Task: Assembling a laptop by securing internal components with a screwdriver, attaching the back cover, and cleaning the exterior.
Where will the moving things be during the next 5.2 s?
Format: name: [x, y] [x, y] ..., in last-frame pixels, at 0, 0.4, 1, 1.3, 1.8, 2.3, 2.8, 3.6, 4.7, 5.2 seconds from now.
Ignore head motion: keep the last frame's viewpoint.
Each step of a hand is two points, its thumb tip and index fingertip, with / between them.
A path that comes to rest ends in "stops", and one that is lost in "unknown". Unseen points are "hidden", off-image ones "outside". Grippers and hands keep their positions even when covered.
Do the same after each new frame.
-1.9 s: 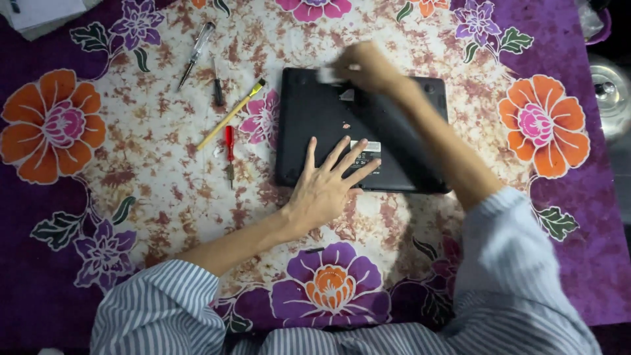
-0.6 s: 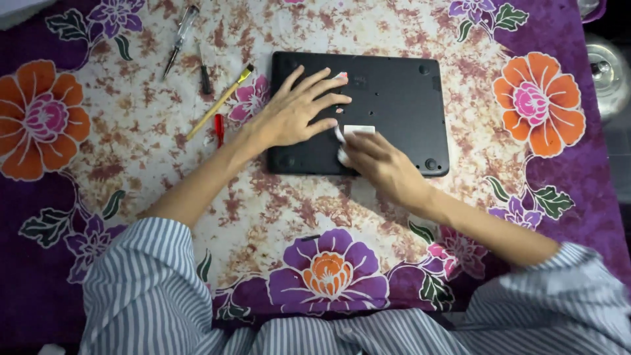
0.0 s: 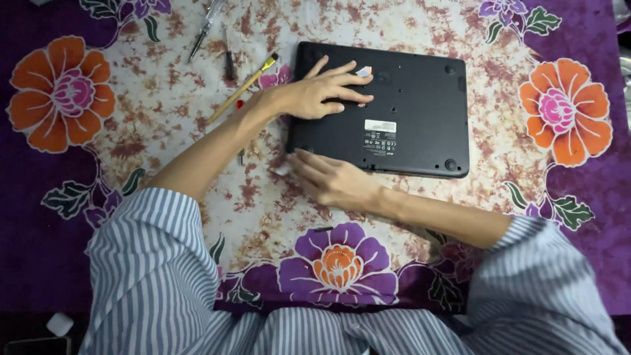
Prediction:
crumpled white wipe: [285, 166] [414, 118] [296, 70] [278, 157] [337, 119] [389, 137] [364, 115] [377, 54] [295, 92] [405, 78]
left hand: [341, 107]/[372, 100] [344, 116]/[365, 120] [377, 172]/[392, 153] [366, 180]/[374, 170] [375, 169]/[386, 154] [370, 172]/[387, 155] [370, 170]/[388, 156] [362, 168]/[392, 155] [373, 170]/[389, 155] [367, 174]/[370, 162]
right hand: [304, 184]/[289, 173] [412, 138]/[410, 130] [305, 75]/[307, 78] [273, 163]/[283, 164] [351, 123]/[348, 130] [396, 151]/[395, 153] [368, 125]/[368, 130] [387, 53]/[398, 58] [303, 98]/[301, 98] [413, 90]/[410, 92]

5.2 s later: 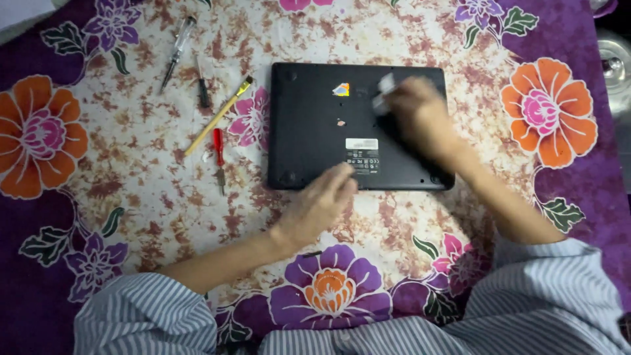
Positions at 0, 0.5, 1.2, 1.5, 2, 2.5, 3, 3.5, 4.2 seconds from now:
blue and black laptop: [360, 126] [364, 129] [388, 83] [395, 107] [368, 147] stops
crumpled white wipe: [384, 94] [447, 103] [534, 59] [519, 109] [459, 186] [352, 192] [319, 195] [285, 197] [324, 120]
left hand: [353, 194]/[354, 182] [290, 130]/[266, 98] [284, 75]/[278, 57] [277, 113]/[281, 100] [276, 157]/[294, 169] [335, 212]/[345, 194] [333, 205]/[341, 200] [337, 220]/[339, 208] [343, 215]/[344, 207]
right hand: [393, 105]/[389, 107] [451, 107]/[452, 97] [505, 74]/[518, 62] [516, 121]/[514, 112] [484, 192]/[449, 182] [348, 225]/[337, 177] [346, 208]/[324, 178] [273, 198]/[247, 191] [322, 110]/[306, 89]

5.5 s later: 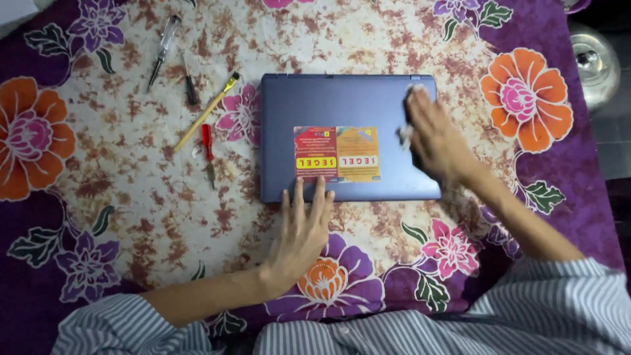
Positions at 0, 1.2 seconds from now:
crumpled white wipe: [407, 131] [374, 113]
left hand: [319, 215]/[329, 195] [305, 211]/[304, 209]
right hand: [408, 135]/[406, 100] [381, 118]/[371, 92]

